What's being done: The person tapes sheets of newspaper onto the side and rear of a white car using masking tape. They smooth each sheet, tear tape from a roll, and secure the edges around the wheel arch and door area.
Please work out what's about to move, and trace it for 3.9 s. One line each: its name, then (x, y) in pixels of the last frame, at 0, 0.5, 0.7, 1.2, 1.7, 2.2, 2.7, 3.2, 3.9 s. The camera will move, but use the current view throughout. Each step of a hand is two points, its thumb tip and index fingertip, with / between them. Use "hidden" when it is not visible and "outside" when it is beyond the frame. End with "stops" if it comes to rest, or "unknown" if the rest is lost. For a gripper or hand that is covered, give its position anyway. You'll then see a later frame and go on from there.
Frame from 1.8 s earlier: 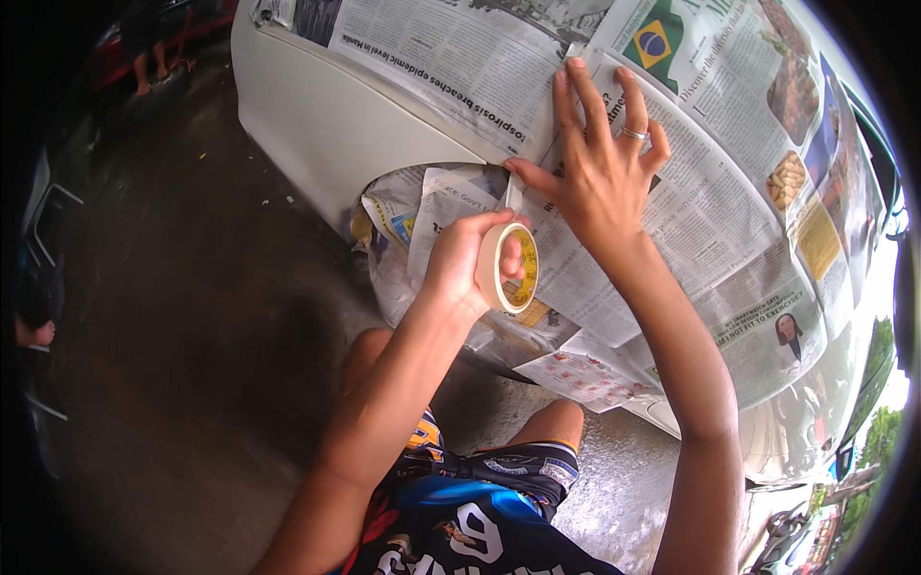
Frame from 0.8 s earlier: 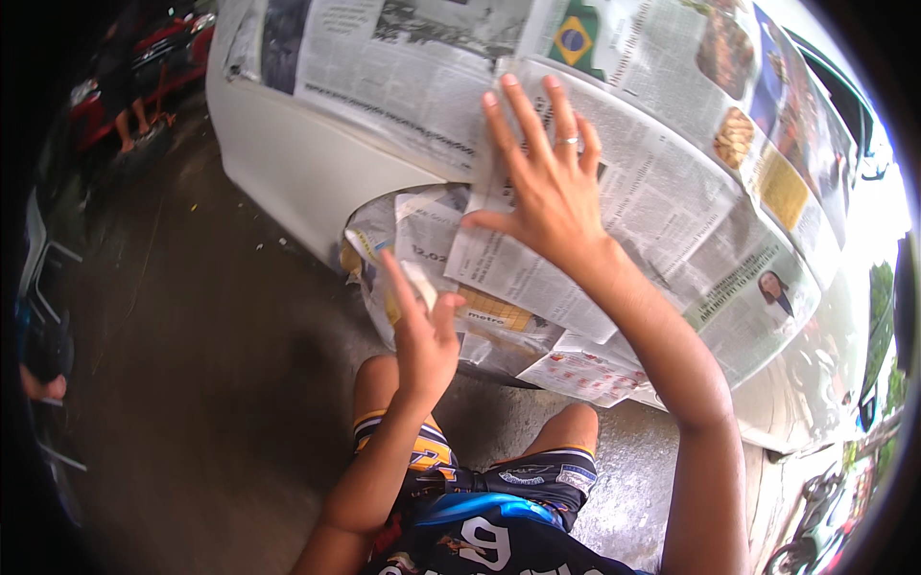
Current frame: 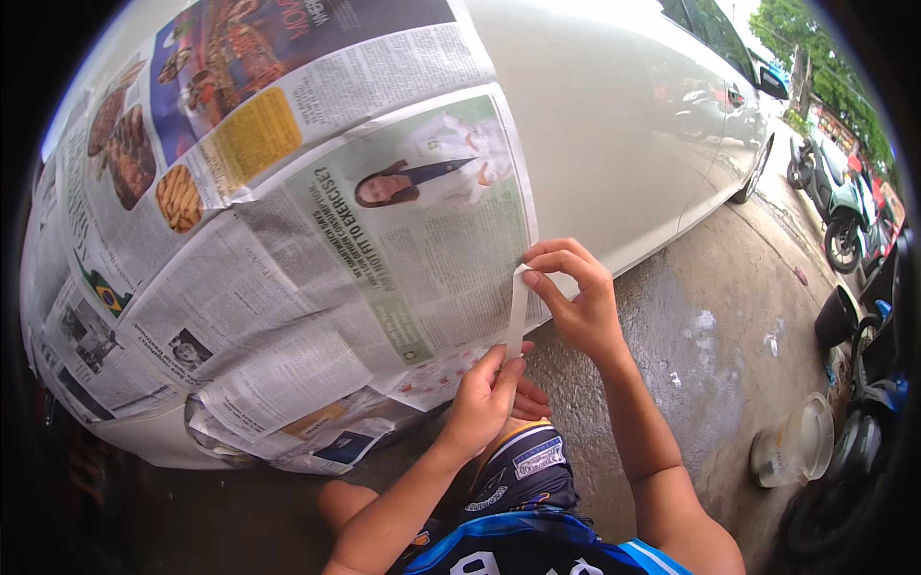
masking tape roll with yellow core: (511, 385) (557, 358) (545, 389) (522, 426) (481, 332) (362, 343) (401, 167) (419, 164) (457, 145)
left hand: (518, 363)/(529, 347) (552, 326)/(566, 325) (550, 354)/(561, 354) (497, 407)/(521, 414) (557, 382)/(538, 345) (399, 350)/(414, 345) (462, 222)/(489, 174) (470, 231)/(506, 173) (495, 198)/(512, 160)
right hand: (528, 276)/(532, 270) (543, 268)/(543, 258) (574, 287)/(574, 276) (597, 319)/(598, 310) (553, 373)/(572, 354) (629, 337)/(649, 322) (511, 263)/(530, 256) (496, 221)/(503, 220) (515, 211)/(522, 200)

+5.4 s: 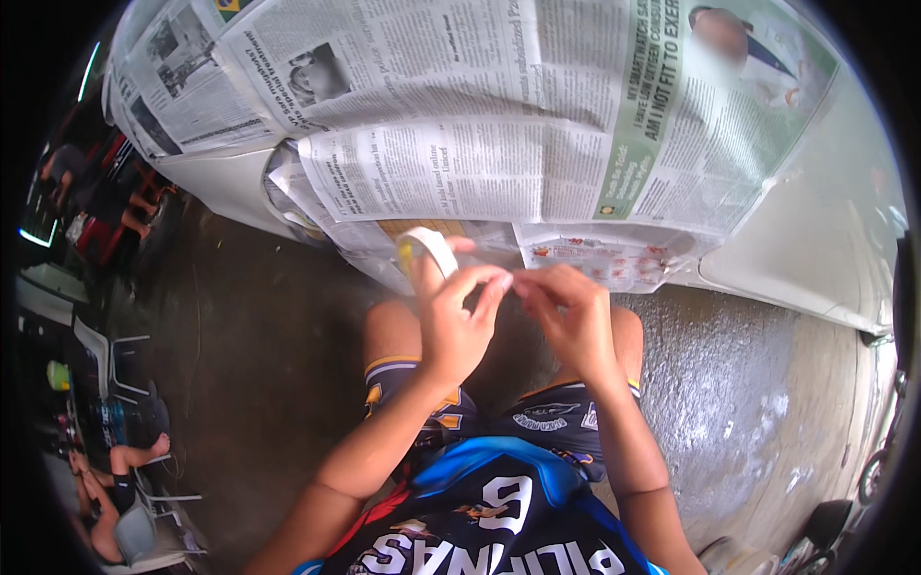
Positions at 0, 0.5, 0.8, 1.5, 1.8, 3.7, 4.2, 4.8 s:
masking tape roll with yellow core: (427, 256) (418, 209) (415, 195) (415, 188) (397, 194) (343, 262) (370, 289) (320, 254)
left hand: (505, 282)/(496, 276) (504, 203)/(494, 198) (502, 183)/(491, 180) (502, 177)/(484, 175) (495, 169)/(460, 177) (372, 269)/(335, 240) (383, 308)/(349, 255) (357, 232)/(360, 232)
right hand: (522, 291)/(526, 274) (527, 186)/(529, 194) (525, 181)/(529, 186) (514, 179)/(520, 182) (514, 179)/(522, 188) unknown

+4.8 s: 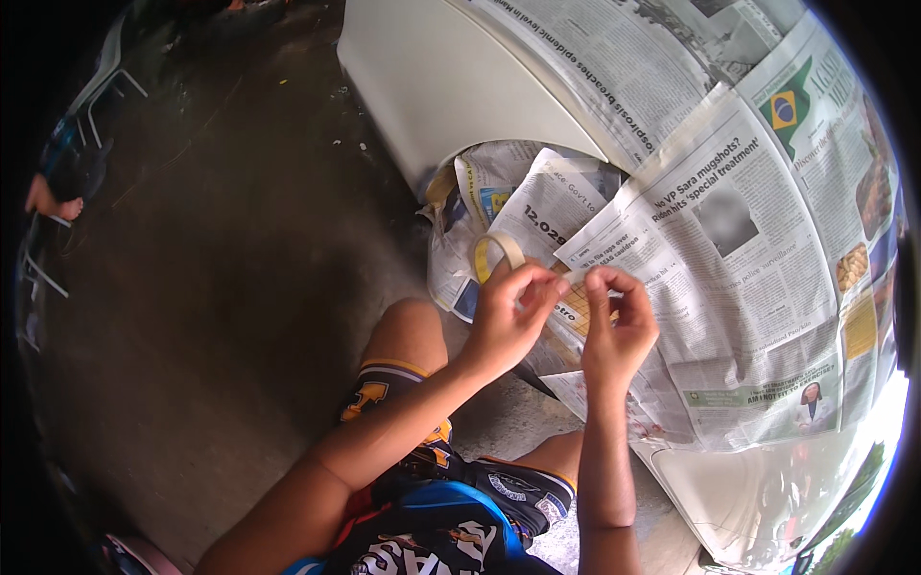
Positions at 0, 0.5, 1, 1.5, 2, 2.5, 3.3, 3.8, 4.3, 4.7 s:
masking tape roll with yellow core: (497, 259) (508, 225) (503, 224) (453, 194) (431, 197) (301, 327) (349, 314) (318, 370) (126, 390) (315, 349)
left hand: (567, 291)/(557, 286) (580, 229)/(569, 236) (581, 227)/(561, 236) (541, 182)/(528, 167) (513, 177)/(496, 175) (360, 317)/(347, 313) (406, 339)/(396, 316) (386, 407)/(366, 391) (187, 411)/(175, 404) (340, 339)/(346, 274)
right hand: (590, 280)/(593, 276) (604, 226)/(600, 211) (604, 210)/(616, 183) (594, 217)/(611, 196) (601, 223)/(615, 204) (528, 470)/(567, 452) (522, 489)/(575, 480) (522, 537)/(563, 502) (778, 483)/(759, 505) unknown

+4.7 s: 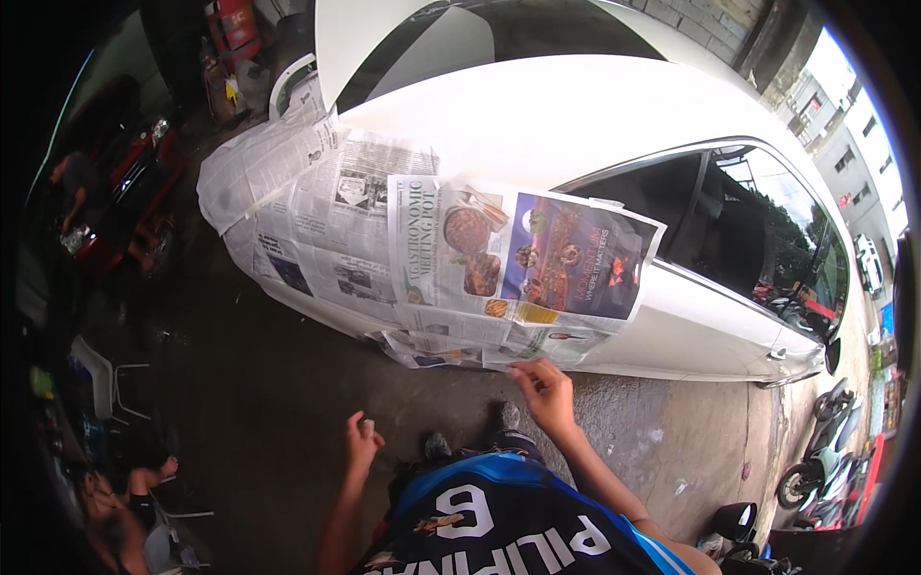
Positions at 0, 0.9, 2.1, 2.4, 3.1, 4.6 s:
masking tape roll with yellow core: (366, 433) (535, 313) (494, 325) (482, 311) (524, 252) (489, 216)
left hand: (368, 428)/(360, 414) (549, 341)/(546, 289) (517, 353)/(507, 292) (515, 338)/(498, 276) (520, 274)/(517, 224) (507, 229)/(478, 191)
right hand: (516, 371)/(516, 364) (564, 323)/(566, 315) (519, 328)/(519, 316) (518, 318)/(518, 304) (546, 243)/(551, 240) (535, 206)/(549, 178)

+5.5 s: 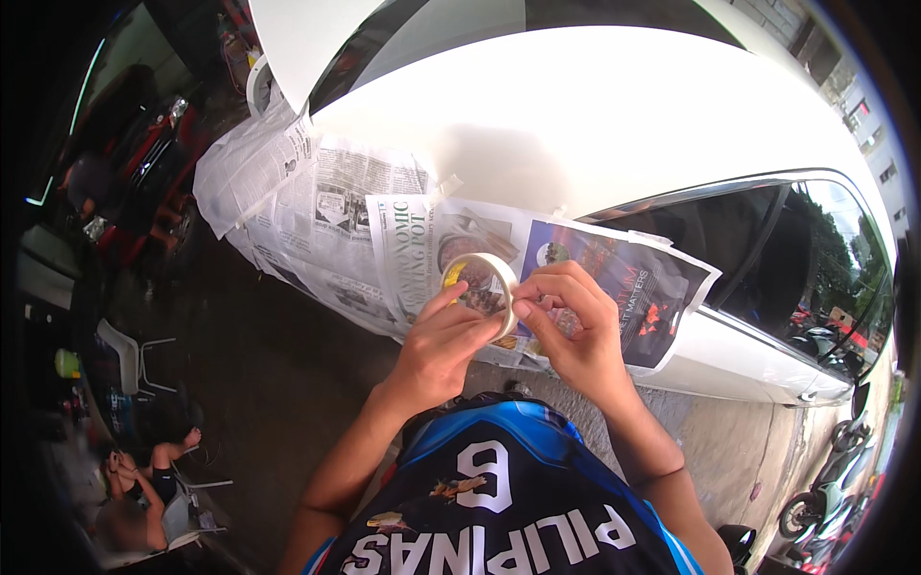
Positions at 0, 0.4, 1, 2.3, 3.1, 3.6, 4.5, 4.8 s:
masking tape roll with yellow core: (479, 293) (481, 318) (481, 333) (432, 309) (439, 249) (445, 192) (457, 291) (378, 409)
left hand: (476, 340)/(506, 317) (480, 360)/(508, 335) (487, 374)/(503, 352) (440, 331)/(436, 298) (418, 208)/(434, 217) (426, 155)/(433, 164) (452, 261)/(457, 269) (378, 398)/(379, 384)
right hand: (523, 308)/(522, 295) (514, 348)/(520, 327) (510, 346)/(519, 336) (464, 275)/(466, 268) (414, 132)/(419, 128) (402, 94)/(389, 73) (430, 155)/(404, 108) (433, 153)/(414, 87)

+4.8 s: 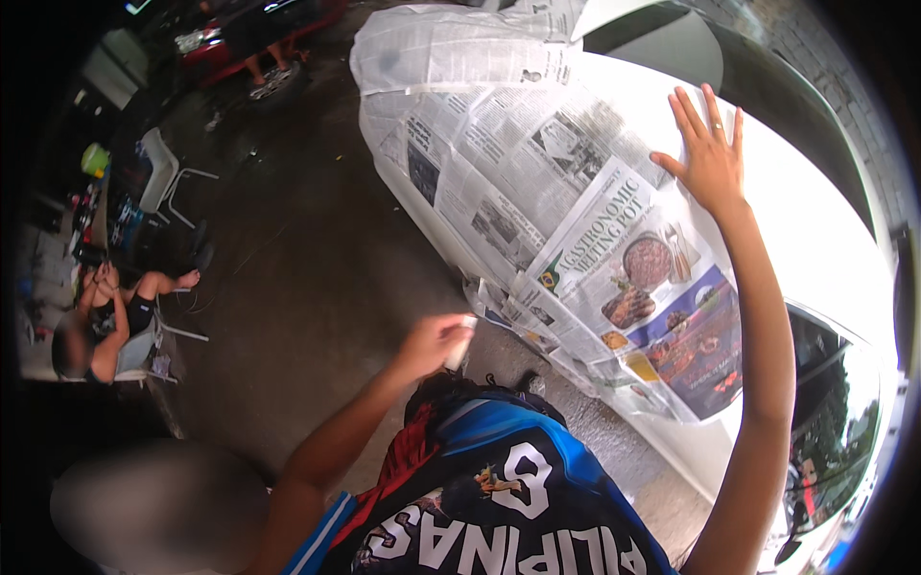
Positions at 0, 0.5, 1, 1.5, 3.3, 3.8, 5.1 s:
masking tape roll with yellow core: (459, 345) (353, 405) (353, 529) (345, 452) (241, 267) (250, 162) (328, 62)
left hand: (468, 334)/(471, 320) (356, 397)/(351, 374) (362, 516)/(364, 505) (348, 442)/(350, 430) (249, 256)/(251, 257) (255, 152)/(258, 154) (337, 59)/(339, 60)
right hand: (659, 159)/(675, 100) (607, 207)/(616, 173) (519, 527)/(512, 524) (525, 490)/(524, 492) (347, 193)/(353, 197) (330, 156)/(334, 162) (465, 83)/(473, 87)

